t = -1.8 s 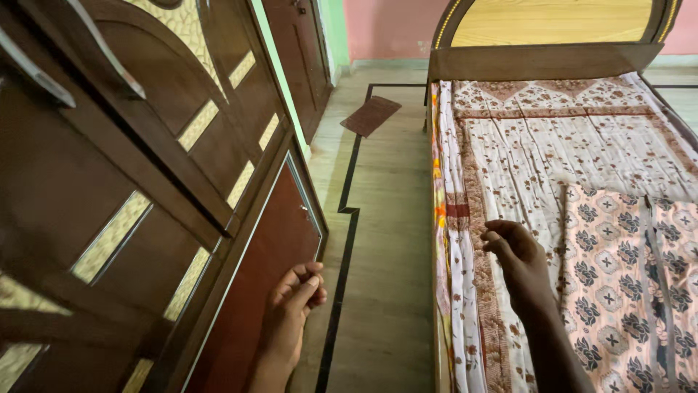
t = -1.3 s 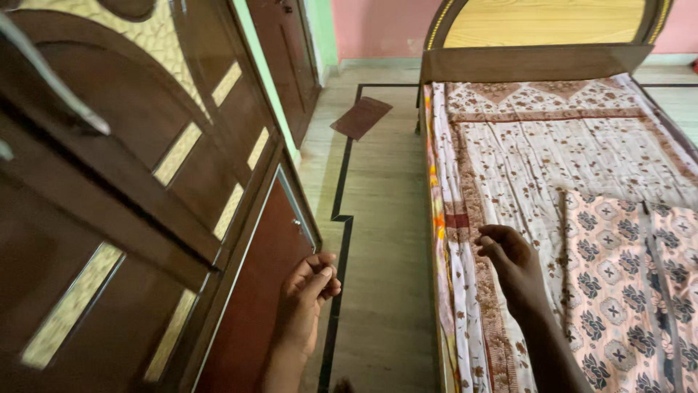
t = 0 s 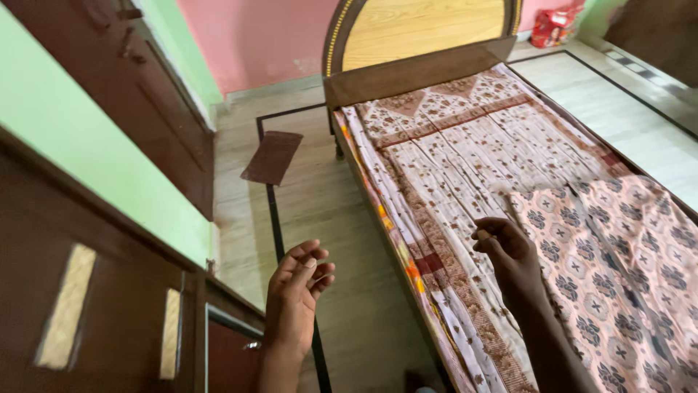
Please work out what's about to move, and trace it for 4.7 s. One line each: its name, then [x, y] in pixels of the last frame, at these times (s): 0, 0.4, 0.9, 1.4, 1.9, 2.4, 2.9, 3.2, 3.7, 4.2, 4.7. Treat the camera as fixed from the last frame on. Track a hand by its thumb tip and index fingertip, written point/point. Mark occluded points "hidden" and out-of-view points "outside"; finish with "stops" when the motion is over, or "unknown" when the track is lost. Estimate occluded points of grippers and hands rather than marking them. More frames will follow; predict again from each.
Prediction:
left hand: [309, 262]/[314, 245] [330, 216]/[336, 205] [359, 163]/[363, 155] [398, 123]/[404, 117] [425, 107]/[432, 102] [442, 104]/[451, 102] [462, 105]/[472, 103] [475, 113]/[485, 112] [498, 133]/[507, 135] [510, 159]/[516, 164] [514, 184]/[518, 188]
right hand: [481, 236]/[476, 227] [484, 207]/[480, 197] [494, 174]/[492, 169] [526, 144]/[525, 141] [541, 130]/[542, 128] [543, 137]/[545, 134] [549, 141]/[554, 139] [567, 157]/[572, 156] [573, 178]/[575, 179] [566, 195]/[566, 197] [551, 218]/[552, 217]

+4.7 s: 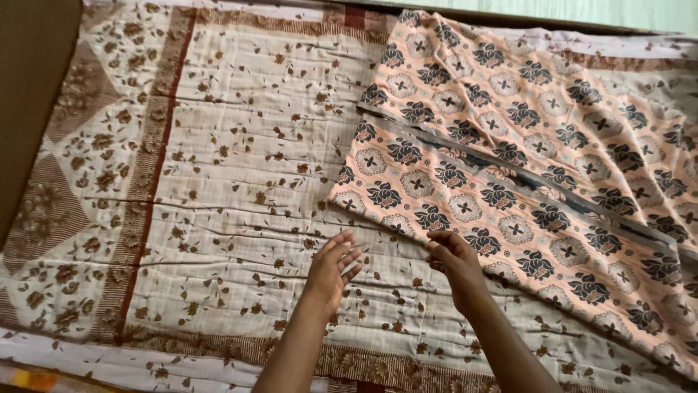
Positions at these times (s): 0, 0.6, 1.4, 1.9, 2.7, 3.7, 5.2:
pink blanket with black floral pattern: [529, 183] [529, 183] [529, 183] [529, 183] [523, 220] [496, 206] [498, 219]
left hand: [345, 245]/[350, 233] [356, 220]/[358, 211] [371, 211]/[370, 206] [359, 250]/[360, 244] [351, 342]/[350, 333] [347, 249]/[347, 243] [346, 278]/[356, 276]
right hand: [433, 249]/[429, 240] [420, 230]/[418, 223] [426, 235]/[430, 231] [422, 268]/[424, 263] [425, 349]/[427, 342] [412, 258]/[411, 250] [444, 263]/[434, 258]

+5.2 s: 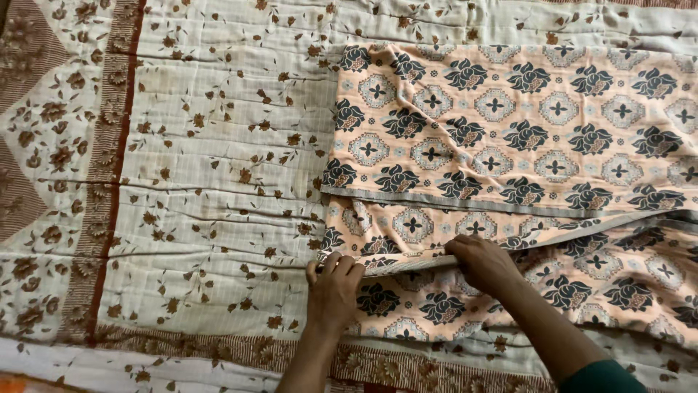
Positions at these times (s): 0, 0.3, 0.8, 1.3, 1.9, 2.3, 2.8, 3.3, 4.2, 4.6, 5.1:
pink blanket with black floral pattern: [523, 210] [534, 219] [551, 236] [563, 263] [539, 274] [521, 268] [522, 246] [550, 255] stops
left hand: [348, 273]/[359, 271] [338, 306]/[355, 292] [337, 375]/[352, 357] outside outside outside outside outside outside outside outside
right hand: [457, 254]/[446, 250] [463, 298]/[457, 291] [475, 362]/[476, 359] outside outside outside outside outside outside outside outside

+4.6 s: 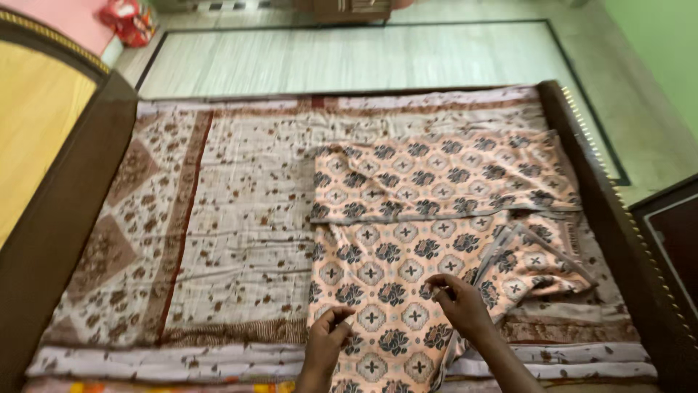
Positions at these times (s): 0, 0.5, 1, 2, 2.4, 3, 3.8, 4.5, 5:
left hand: [347, 324]/[354, 313] [350, 305]/[355, 297] [376, 282]/[382, 270] [555, 309]/[558, 297] [576, 301]/[577, 290] [572, 235]/[572, 230] [579, 201]/[579, 199] [562, 205]/[548, 199] [542, 203]/[530, 199]
right hand: [436, 292]/[431, 284] [456, 285]/[453, 274] [521, 279]/[514, 266] [695, 300]/[683, 284] outside/[693, 277] [680, 231]/[667, 219] [651, 206]/[645, 194] [611, 197]/[603, 182] [571, 197]/[565, 192]

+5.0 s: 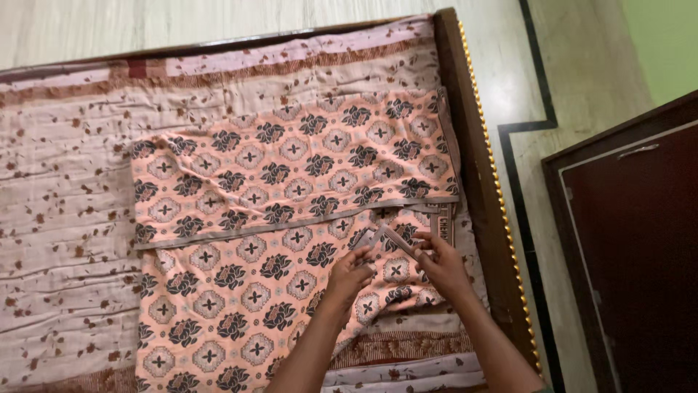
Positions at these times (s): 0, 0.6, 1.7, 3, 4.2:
pink blanket with black floral pattern: [297, 233] [297, 233] [305, 226] [286, 245] [305, 239]
left hand: [371, 270]/[368, 249] [371, 258]/[368, 239] [383, 263]/[378, 246] [411, 359]/[420, 350] outside
right hand: [416, 252]/[415, 237] [397, 241]/[393, 228] [392, 250]/[386, 236] [437, 339]/[424, 331] outside/[484, 388]

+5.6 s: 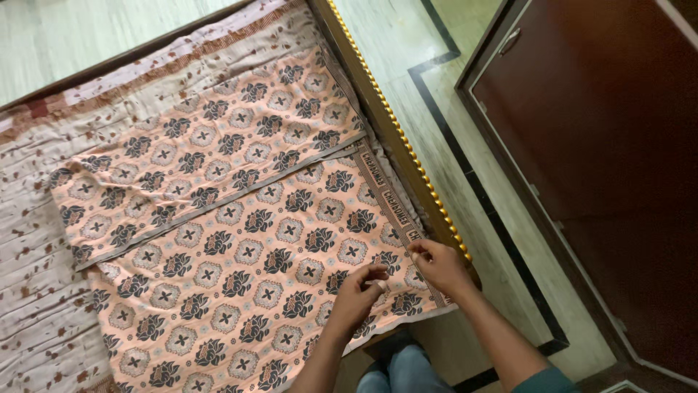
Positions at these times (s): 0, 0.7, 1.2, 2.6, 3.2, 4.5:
left hand: [383, 287]/[388, 269] [371, 274]/[376, 250] [352, 298]/[353, 266] [544, 244]/[527, 210] [555, 214]/[535, 185] outside
right hand: [417, 257]/[413, 246] [436, 233]/[427, 223] [483, 234]/[469, 223] outside/[695, 91] outside outside

